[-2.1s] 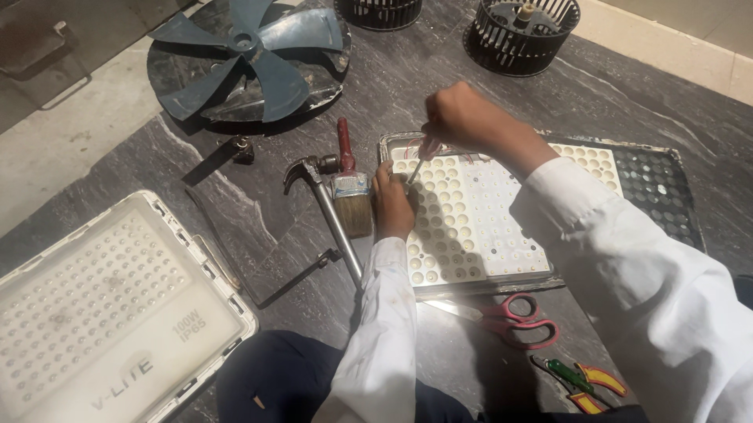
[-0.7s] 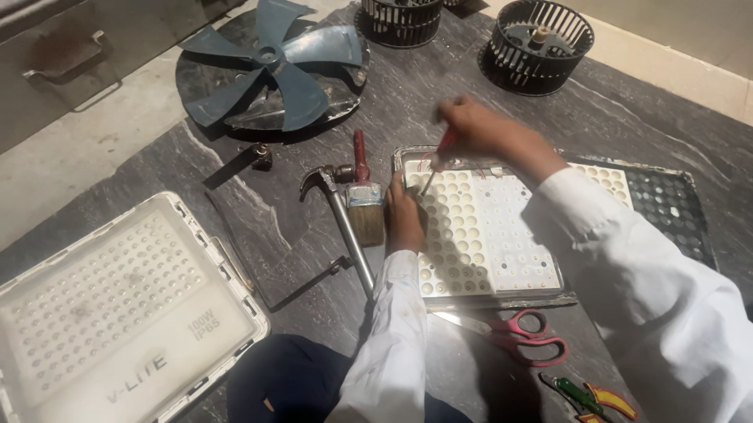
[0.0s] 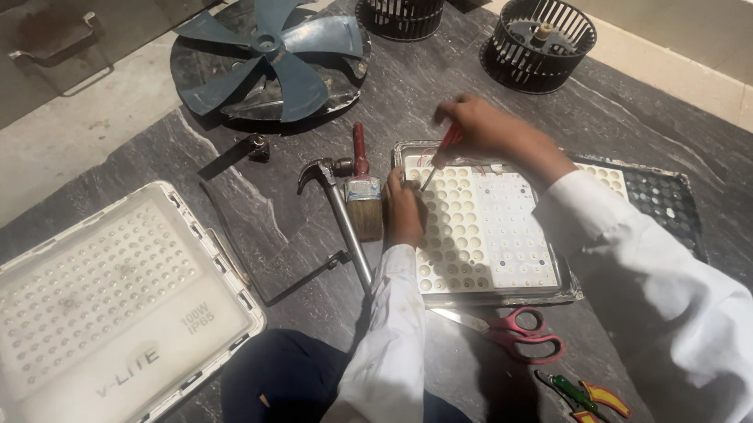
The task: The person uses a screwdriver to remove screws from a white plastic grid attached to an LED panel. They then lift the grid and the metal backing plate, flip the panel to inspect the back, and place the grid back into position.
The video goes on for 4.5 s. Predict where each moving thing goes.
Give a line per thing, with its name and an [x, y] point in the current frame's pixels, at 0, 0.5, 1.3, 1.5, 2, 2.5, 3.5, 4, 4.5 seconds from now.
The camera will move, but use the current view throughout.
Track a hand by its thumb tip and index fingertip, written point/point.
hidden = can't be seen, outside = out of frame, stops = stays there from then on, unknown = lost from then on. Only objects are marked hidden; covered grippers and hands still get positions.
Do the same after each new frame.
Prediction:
red-handled screwdriver: [444, 152] [449, 160] [444, 158] [446, 157] [456, 154] [510, 167] [504, 211] stops
white plastic reflector grid: [449, 230] [449, 230] [449, 230] [449, 230] [449, 230] [449, 230] [437, 230] [474, 200] [626, 210]
left hand: [409, 183]/[407, 166] [416, 191]/[417, 184] [411, 188]/[417, 182] [411, 189]/[416, 182] [410, 188]/[416, 184] [410, 189]/[415, 182] [396, 186]/[400, 175] [396, 183]/[398, 172] [395, 192]/[401, 182]
right hand: [430, 157]/[433, 121] [449, 139]/[464, 151] [438, 150]/[438, 151] [458, 139]/[460, 145] [467, 134]/[468, 135] [528, 142]/[533, 146] [451, 222]/[465, 222] [499, 191]/[500, 187] [646, 219]/[645, 221]

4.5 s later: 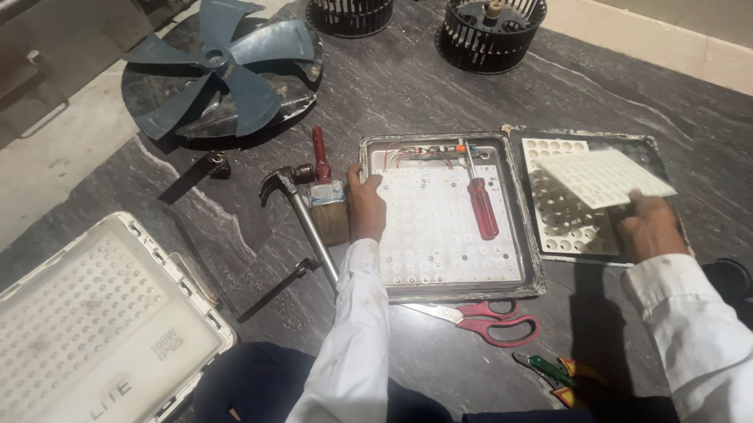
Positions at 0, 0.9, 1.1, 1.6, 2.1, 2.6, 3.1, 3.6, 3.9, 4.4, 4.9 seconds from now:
red-handled screwdriver: [479, 194] [478, 189] [488, 192] hidden hidden hidden hidden [508, 226] stops
white plastic reflector grid: [605, 177] [624, 188] stops
square white LED panel with metal back: [447, 224] [447, 224] [447, 224] [447, 224] [438, 220] [439, 219] [435, 219] [439, 219] [440, 223] [447, 219] [468, 136]
left hand: [376, 189]/[380, 179] [387, 191]/[387, 172] [386, 193]/[387, 172] [379, 194]/[383, 164] [393, 177]/[379, 163] [390, 172]/[383, 168] [398, 168]/[385, 173] [390, 157]/[384, 177] [389, 160]/[382, 181] [381, 150]/[381, 177] [380, 151]/[381, 179]
right hand: [628, 184]/[629, 185] [464, 196]/[481, 189] [474, 196]/[494, 190] [479, 177]/[475, 155] [480, 190]/[475, 163] [485, 190]/[477, 167] [484, 192]/[475, 167] [479, 197]/[470, 167] [473, 197]/[467, 166] [477, 188]/[488, 163] [546, 96]/[560, 88]

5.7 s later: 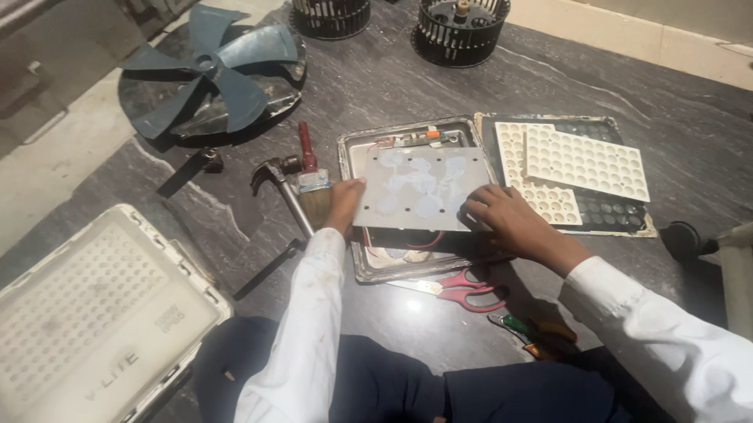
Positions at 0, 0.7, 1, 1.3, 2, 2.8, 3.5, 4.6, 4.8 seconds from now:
square white LED panel with metal back: [421, 188] [434, 194] [434, 195] [435, 196] [435, 196] [441, 180] [437, 176] [440, 196] [440, 197]
left hand: [368, 169]/[374, 173] [370, 197]/[369, 192] [369, 199]/[366, 195] [370, 198]/[367, 196] [373, 194]/[370, 190] [368, 201]/[375, 191] [365, 187]/[368, 177] [379, 194]/[379, 183] [374, 194]/[375, 184]
right hand: [486, 238]/[467, 215] [447, 238]/[435, 202] [444, 238]/[430, 198] [440, 237]/[427, 195] [464, 195]/[490, 163] [499, 146]/[483, 153] [432, 208]/[411, 186] [446, 227]/[439, 215] [476, 197]/[495, 192]

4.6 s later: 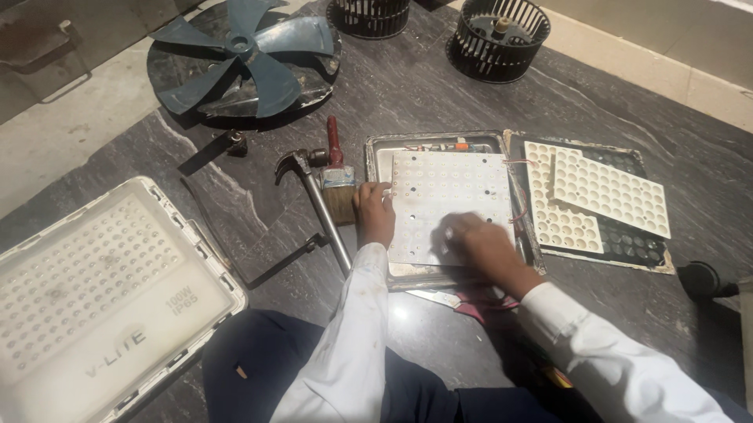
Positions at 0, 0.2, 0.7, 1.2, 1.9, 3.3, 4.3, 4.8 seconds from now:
square white LED panel with metal back: [452, 207] [451, 208] [449, 208] [445, 196] [446, 183] [449, 202] [454, 208] [476, 156]
right hand: [454, 239]/[448, 226] [486, 213]/[505, 210] [485, 203]/[504, 210] [499, 189]/[496, 201] [508, 149]/[497, 152] [493, 186]/[492, 189] [509, 198]/[512, 200] [541, 146]/[548, 142]

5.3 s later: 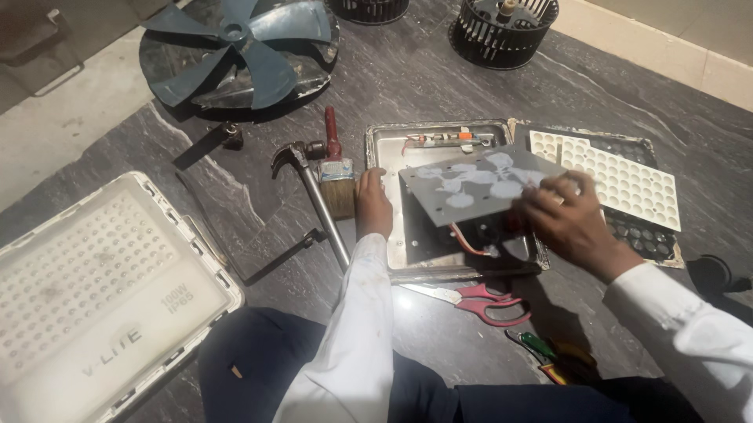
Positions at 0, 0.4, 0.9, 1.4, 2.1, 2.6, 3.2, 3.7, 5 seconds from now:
square white LED panel with metal back: [485, 184] [468, 198] [463, 184] [465, 123] [497, 178] [473, 190] [468, 189] [454, 202] [446, 163]
left hand: [380, 189]/[384, 172] [380, 186]/[384, 170] [386, 191]/[385, 174] [382, 188]/[381, 170] [393, 189]/[391, 177] [403, 200]/[402, 197] [400, 202]/[397, 198] [384, 198]/[382, 204] [393, 191]/[374, 176]
right hand: [519, 218]/[516, 207] [509, 249]/[489, 228] [499, 220]/[493, 193] [517, 127]/[521, 131] [554, 164]/[549, 185] [516, 194]/[523, 214] [510, 206]/[511, 193] [510, 201]/[512, 212] [516, 175]/[524, 169]

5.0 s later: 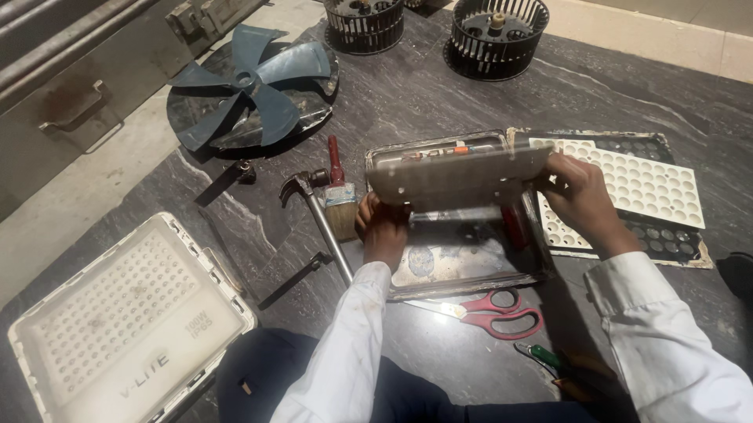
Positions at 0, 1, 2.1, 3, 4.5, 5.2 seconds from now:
square white LED panel with metal back: [456, 176] [464, 198] [481, 187] [469, 180] [478, 192] [474, 212]
left hand: [407, 208]/[388, 195] [389, 218]/[386, 182] [401, 220]/[402, 185] [406, 220]/[397, 185] [412, 202]/[408, 211] [421, 218]/[411, 206]
right hand: [528, 182]/[536, 175] [550, 170]/[535, 171] [557, 172]/[544, 170] [528, 163]/[523, 153] [550, 174]/[540, 166] [551, 194]/[534, 182]

